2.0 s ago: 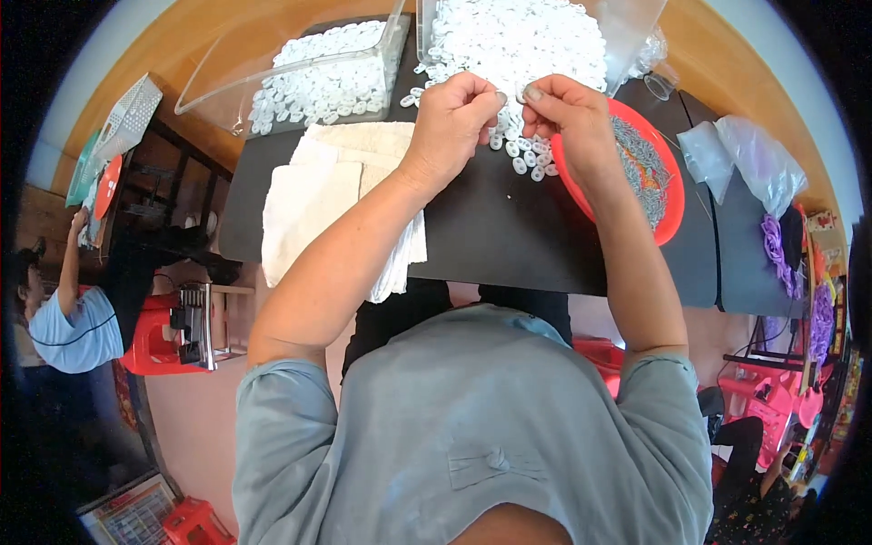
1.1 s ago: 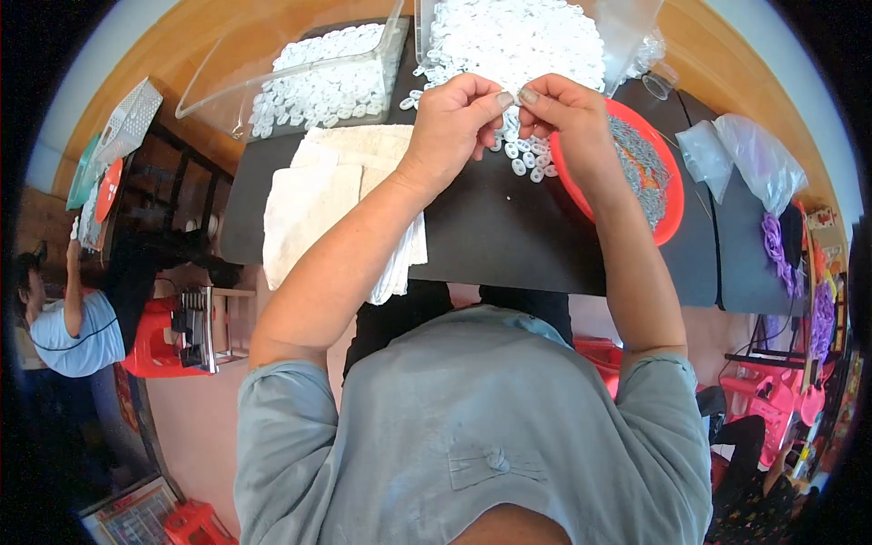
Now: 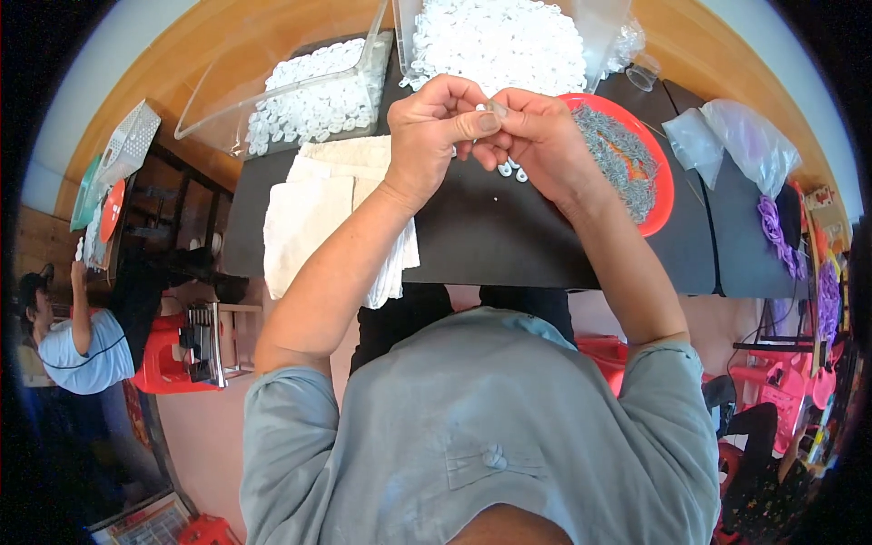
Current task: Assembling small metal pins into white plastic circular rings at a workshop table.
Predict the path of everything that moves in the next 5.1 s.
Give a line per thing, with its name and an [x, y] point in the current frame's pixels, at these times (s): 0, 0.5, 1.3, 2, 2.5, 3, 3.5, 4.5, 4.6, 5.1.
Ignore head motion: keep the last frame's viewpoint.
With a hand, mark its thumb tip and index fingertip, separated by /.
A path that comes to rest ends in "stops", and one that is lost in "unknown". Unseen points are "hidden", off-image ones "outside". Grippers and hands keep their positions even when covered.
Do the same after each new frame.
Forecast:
white plastic oval ring: [482, 108] [487, 117] [458, 89] hidden hidden hidden hidden hidden hidden hidden
left hand: [493, 114]/[485, 102] [507, 131]/[490, 109] [467, 94]/[450, 77] [489, 122]/[489, 107] [485, 136]/[478, 126] [491, 122]/[493, 116] [498, 111]/[499, 112] [490, 115]/[492, 122] [491, 126]/[487, 132] [478, 159]/[477, 149]
right hand: [494, 103]/[485, 124] [499, 108]/[496, 129] [509, 107]/[513, 118] [594, 137]/[592, 130] [605, 134]/[603, 130] [558, 122]/[542, 110] [518, 124]/[498, 91] [512, 122]/[514, 118] [517, 119]/[520, 115] [519, 119]/[525, 116]

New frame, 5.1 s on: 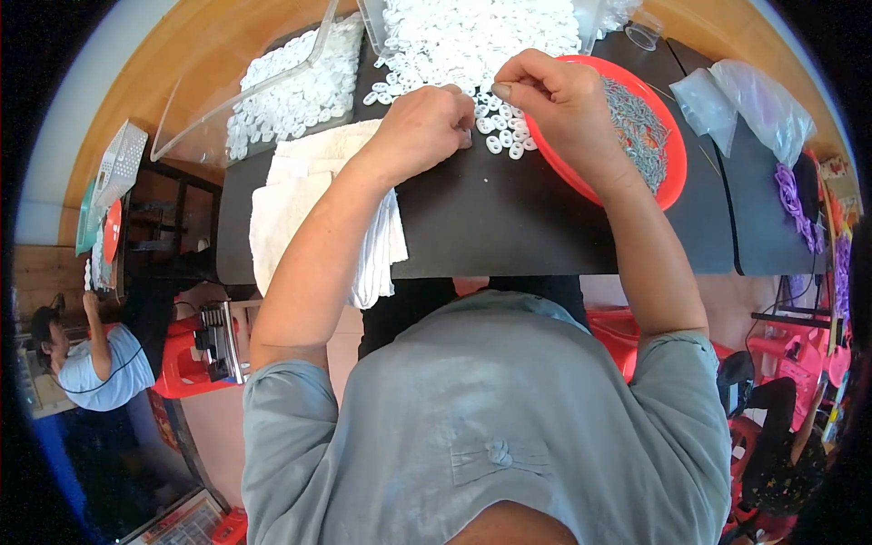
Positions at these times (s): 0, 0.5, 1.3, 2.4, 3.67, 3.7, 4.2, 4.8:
white plastic oval ring: hidden [467, 81] [482, 79] [482, 85] [480, 81] [481, 80] [480, 90] [457, 66]
left hand: [465, 136]/[463, 125] [463, 82]/[460, 76] [469, 73]/[481, 80] [474, 79]/[479, 78] [472, 77]/[474, 79] [472, 78]/[473, 80] [481, 92]/[474, 100] [456, 64]/[453, 72]
right hand: [502, 90]/[509, 85] [495, 99]/[498, 96] [492, 85]/[494, 84] [491, 83]/[491, 96] [490, 83]/[492, 90] [491, 83]/[492, 90] [494, 89]/[491, 93] [483, 85]/[480, 78]

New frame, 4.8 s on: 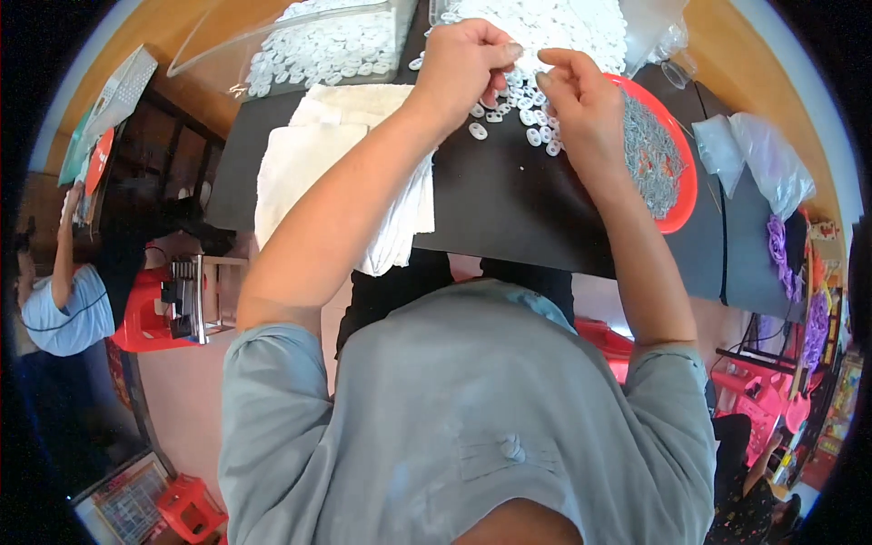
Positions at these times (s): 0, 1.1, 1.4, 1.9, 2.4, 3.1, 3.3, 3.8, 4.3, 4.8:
white plastic oval ring: [519, 56] [528, 63] [531, 67] [544, 71] hidden hidden hidden hidden hidden hidden
white plastic oval ring: hidden [555, 68] [551, 71] [550, 67] [543, 75] [542, 65] [500, 10] hidden hidden hidden
white plastic oval ring: hidden hidden hidden hidden hidden hidden [489, 110] [489, 110] [503, 117] [557, 64]
left hand: [520, 53]/[514, 60] [524, 59]/[520, 69] [529, 65]/[525, 73] [544, 73]/[541, 72] [550, 86]/[546, 69] [553, 76]/[541, 59] [507, 17]/[486, 8] [476, 17]/[476, 6] [488, 118]/[483, 112] [546, 61]/[546, 63]
right hand: [539, 79]/[536, 73] [565, 63]/[558, 76] [562, 64]/[553, 76] [563, 66]/[554, 77] [560, 68]/[549, 90] [560, 60]/[543, 77] [583, 78]/[573, 78] [620, 126]/[620, 120] [625, 126]/[629, 129] [573, 69]/[576, 69]

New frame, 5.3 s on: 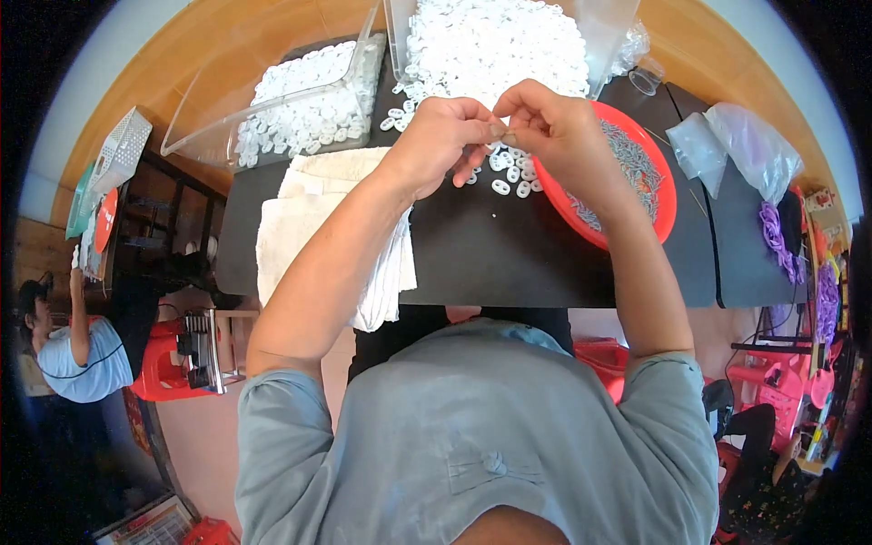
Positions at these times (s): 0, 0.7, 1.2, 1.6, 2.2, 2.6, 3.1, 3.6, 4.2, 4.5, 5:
small metal pin: [501, 134] [484, 130] [496, 121] [504, 115] [511, 111] [508, 116] [503, 110] [508, 112] [505, 122] [499, 129] hidden
left hand: [499, 123]/[499, 133] [485, 108]/[491, 117] [486, 110]/[492, 125] [490, 111]/[495, 124] [496, 115]/[495, 124] [498, 118]/[496, 127] [494, 109]/[494, 122] [496, 111]/[496, 122] [499, 119]/[497, 131] [496, 127]/[492, 138] [487, 106]/[480, 119]
right hand: [510, 133]/[509, 120] [510, 126]/[503, 119] [509, 120]/[510, 115] [510, 117]/[511, 113] [520, 112]/[514, 112] [518, 116]/[515, 119] [515, 112]/[510, 113] [518, 115]/[518, 105] [514, 123]/[516, 121] [507, 125]/[508, 124] [507, 121]/[503, 111]

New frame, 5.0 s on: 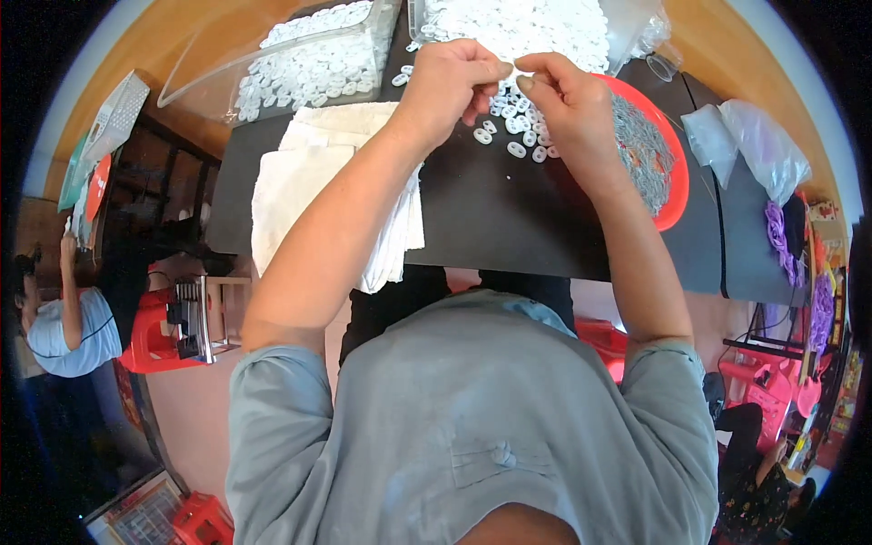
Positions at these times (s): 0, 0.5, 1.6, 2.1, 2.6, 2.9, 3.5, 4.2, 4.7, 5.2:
white plastic oval ring: [511, 72] [484, 54] [485, 46] [497, 51] [497, 53] [499, 55] [510, 66] [522, 82] [522, 81] [536, 89]
white plastic oval ring: [482, 135] [476, 138] [468, 104] [472, 106] [467, 108] [473, 99] [544, 69] [540, 71] [530, 69] [532, 75]
left hand: [508, 67]/[499, 79] [484, 50]/[479, 58] [475, 39]/[485, 48] [487, 42]/[499, 49] [487, 43]/[500, 50] [487, 43]/[502, 55] [504, 58]/[507, 65] [519, 74]/[519, 85] [519, 74]/[517, 84] [526, 80]/[521, 90]
right hand: [527, 84]/[523, 74] [486, 143]/[494, 136] [480, 111]/[477, 101] [476, 115]/[476, 107] [483, 113]/[474, 98] [479, 111]/[474, 95] [549, 68]/[538, 58] [546, 69]/[532, 59] [539, 70]/[527, 68] [540, 72]/[529, 74]

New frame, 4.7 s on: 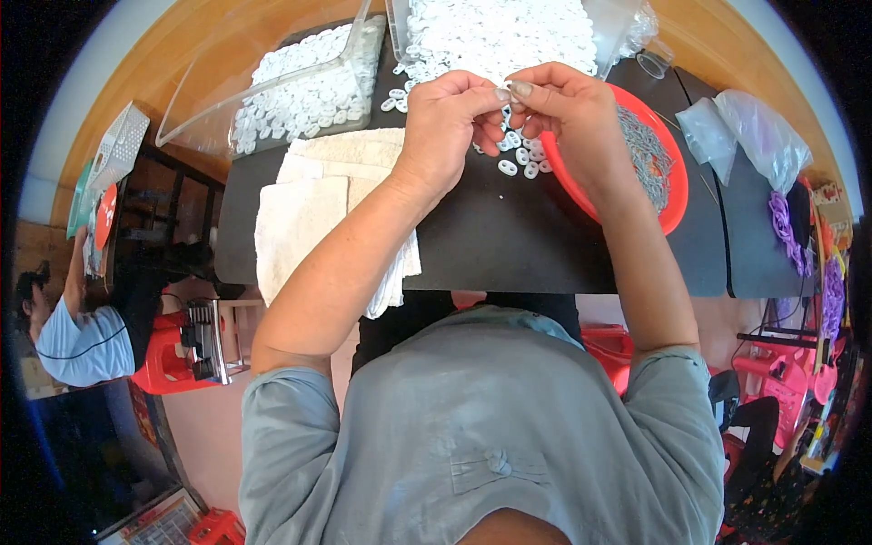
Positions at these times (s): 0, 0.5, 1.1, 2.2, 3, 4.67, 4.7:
white plastic oval ring: [505, 98] [520, 105] [507, 102] [523, 114] hidden hidden hidden
white plastic oval ring: [511, 86] [513, 92] [507, 91] [520, 104] [516, 118] hidden hidden
left hand: [502, 92]/[502, 101] [508, 97]/[506, 108] [500, 94]/[501, 104] [528, 122]/[523, 95] [528, 136]/[520, 109] [474, 147]/[472, 139] [475, 148]/[471, 140]
right hand: [522, 86]/[510, 83] [523, 87]/[513, 90] [523, 89]/[508, 90] [538, 94]/[535, 120] [529, 108]/[539, 133] [607, 133]/[600, 124] [608, 131]/[601, 123]

